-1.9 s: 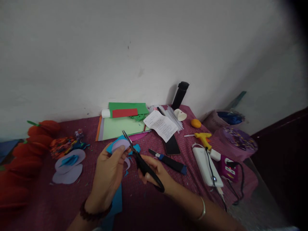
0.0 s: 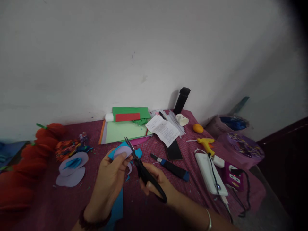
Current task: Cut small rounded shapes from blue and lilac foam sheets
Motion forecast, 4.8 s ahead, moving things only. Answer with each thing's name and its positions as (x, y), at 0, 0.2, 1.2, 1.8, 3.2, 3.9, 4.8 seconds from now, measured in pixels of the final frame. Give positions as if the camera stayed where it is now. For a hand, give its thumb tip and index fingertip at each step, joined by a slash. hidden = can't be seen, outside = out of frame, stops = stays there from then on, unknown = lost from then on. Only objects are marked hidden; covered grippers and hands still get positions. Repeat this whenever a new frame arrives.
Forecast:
black-handled scissors: (143, 171) (145, 183) (159, 228) (158, 226) (156, 222) stops
rounded lilac foam piece: (123, 153) (122, 164) (125, 202) (128, 202) (126, 201) (127, 203) (129, 205)
small blue foam piece: (117, 150) (115, 161) (119, 198) (122, 198) (120, 197) (120, 199) (122, 200)
left hand: (129, 151)/(125, 152) (129, 162)/(124, 163) (132, 202)/(127, 199) (135, 200)/(130, 199) (132, 201)/(127, 197) (132, 206)/(129, 203) (133, 208)/(132, 208)
right hand: (148, 188)/(137, 165) (149, 202)/(137, 175) outside/(146, 213) outside/(147, 210) outside/(147, 211) outside/(149, 213) outside/(150, 213)

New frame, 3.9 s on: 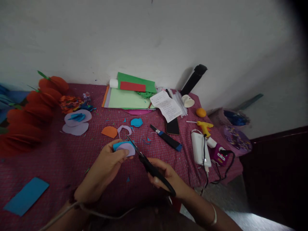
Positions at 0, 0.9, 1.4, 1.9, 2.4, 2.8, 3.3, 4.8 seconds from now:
black-handled scissors: (150, 167) (150, 167) (152, 168) (154, 168) (153, 168) (152, 169) (154, 168) (165, 164)
rounded lilac foam piece: (127, 150) (128, 151) (128, 152) (128, 155) (131, 156) (133, 155) (133, 157) (128, 155)
small blue foam piece: (121, 146) (122, 146) (123, 147) (124, 148) (128, 149) (128, 149) (129, 149) (124, 149)
left hand: (131, 152)/(128, 150) (132, 154)/(131, 153) (130, 155)/(131, 150) (128, 158)/(132, 152) (134, 158)/(134, 155) (136, 158)/(136, 154) (134, 159)/(135, 154) (129, 159)/(130, 158)
right hand: (153, 182)/(143, 162) (153, 182)/(144, 162) (154, 184)/(146, 163) (158, 185)/(148, 165) (155, 185)/(144, 163) (156, 183)/(145, 164) (155, 183)/(147, 164) (169, 174)/(159, 159)

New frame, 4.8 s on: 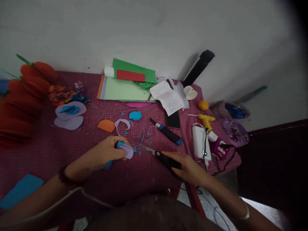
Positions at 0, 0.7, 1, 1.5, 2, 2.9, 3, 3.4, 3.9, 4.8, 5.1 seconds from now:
black-handled scissors: (165, 159) (168, 161) (168, 161) (155, 163) (164, 160) (141, 157) (141, 157) (141, 157) (141, 157) (143, 158) (146, 158)
rounded lilac foam piece: (127, 151) (132, 163) (131, 152) (120, 146) (107, 139) (120, 143) stops
small blue foam piece: (122, 145) (131, 159) (133, 145) (124, 138) (111, 132) (119, 136) (119, 136) (124, 134) (124, 134) (123, 135) hidden
left hand: (127, 155)/(128, 154) (131, 167)/(132, 168) (132, 155)/(128, 157) (124, 144)/(120, 148) (113, 137)/(111, 139) (125, 139)/(122, 141) (126, 139)/(122, 140) (127, 139)/(123, 140) (127, 138)/(123, 140) (125, 139)/(121, 141) (126, 140)/(121, 144)
right hand: (168, 169)/(159, 153) (135, 167)/(138, 165) (133, 156)/(138, 155) (161, 169)/(155, 164) (175, 171)/(161, 154) (152, 173)/(133, 157) (149, 175)/(132, 157) (144, 173)/(134, 150) (142, 172)/(134, 151) (143, 173)/(135, 152) (144, 171)/(137, 152)

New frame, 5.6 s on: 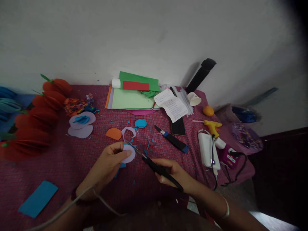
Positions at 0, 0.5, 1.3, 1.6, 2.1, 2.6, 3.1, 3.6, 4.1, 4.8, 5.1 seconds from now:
black-handled scissors: (155, 167) (156, 168) (163, 175) (161, 175) (161, 174) (162, 168) (158, 171) stops
rounded lilac foam piece: (128, 153) (128, 156) (132, 169) (133, 170) (133, 170) (130, 159) (141, 158) (143, 156) (143, 156) (152, 138) (155, 135)
small blue foam piece: hidden hidden hidden hidden hidden hidden hidden hidden (136, 153) (129, 128) (141, 125)
left hand: (134, 152)/(130, 154) (134, 155)/(131, 156) (137, 170)/(136, 169) (137, 171)/(137, 171) (136, 171)/(138, 172) (133, 159)/(133, 159) (142, 160)/(142, 164) (143, 156)/(141, 159) (145, 159)/(141, 159) (134, 129)/(130, 134) (146, 126)/(143, 125)
right hand: (157, 182)/(147, 162) (159, 183)/(149, 165) (171, 194)/(152, 171) (170, 190)/(153, 173) (167, 189)/(153, 173) (169, 177)/(158, 163) (150, 169)/(150, 160) (144, 157)/(144, 155) (145, 157)/(144, 155) (154, 139)/(154, 141) (157, 134)/(155, 137)

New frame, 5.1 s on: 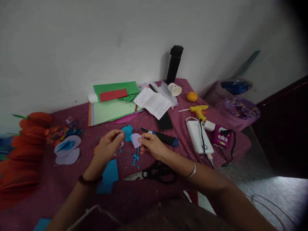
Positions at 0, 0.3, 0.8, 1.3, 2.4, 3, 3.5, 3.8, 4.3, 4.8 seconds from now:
rounded lilac foam piece: (136, 140) (134, 144) (132, 150) (137, 133) (143, 140) (151, 127) (140, 150) (139, 153) (138, 157) (151, 162)
ring-shaped lilac foam offcut: (120, 146) (120, 146) (120, 146) (120, 146) (120, 146) (133, 149) (136, 149) stops
rectangular blue foam sheet: (110, 173) (110, 173) (110, 173) (110, 173) (110, 173) (110, 173) (111, 170) (106, 165) (107, 174) (106, 174)
left hand: (126, 134)/(125, 133) (131, 144)/(132, 146) (129, 147)/(128, 153) (126, 124)/(124, 129) unknown
right hand: (137, 139)/(139, 142) (136, 144)/(137, 146) (134, 148)/(135, 150) (139, 139)/(138, 135) (139, 138)/(140, 139) (148, 130)/(151, 128) (136, 155)/(139, 152) (136, 157)/(137, 155) (136, 160)/(136, 159) (144, 161)/(143, 165)

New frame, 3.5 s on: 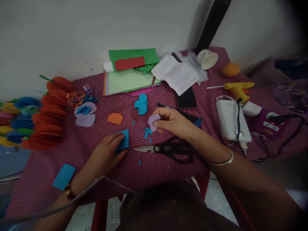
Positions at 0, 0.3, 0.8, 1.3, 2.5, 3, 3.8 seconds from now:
rounded lilac foam piece: (154, 121) (153, 125) (151, 129) (164, 139) stops
rectangular blue foam sheet: (122, 139) (116, 133) (118, 142) (116, 141) (121, 138) (126, 137) (130, 138)
left hand: (125, 149)/(126, 139) (112, 141)/(118, 135) (116, 157)/(119, 148) (109, 151)/(116, 147) (121, 146)/(122, 142) (122, 143)/(120, 148) (127, 142)/(128, 137)
right hand: (150, 124)/(153, 123) (149, 128)/(151, 126) (148, 131)/(148, 131) (156, 135)/(155, 139) (124, 146)/(126, 144) (127, 140)/(134, 140) (132, 137)/(136, 140)

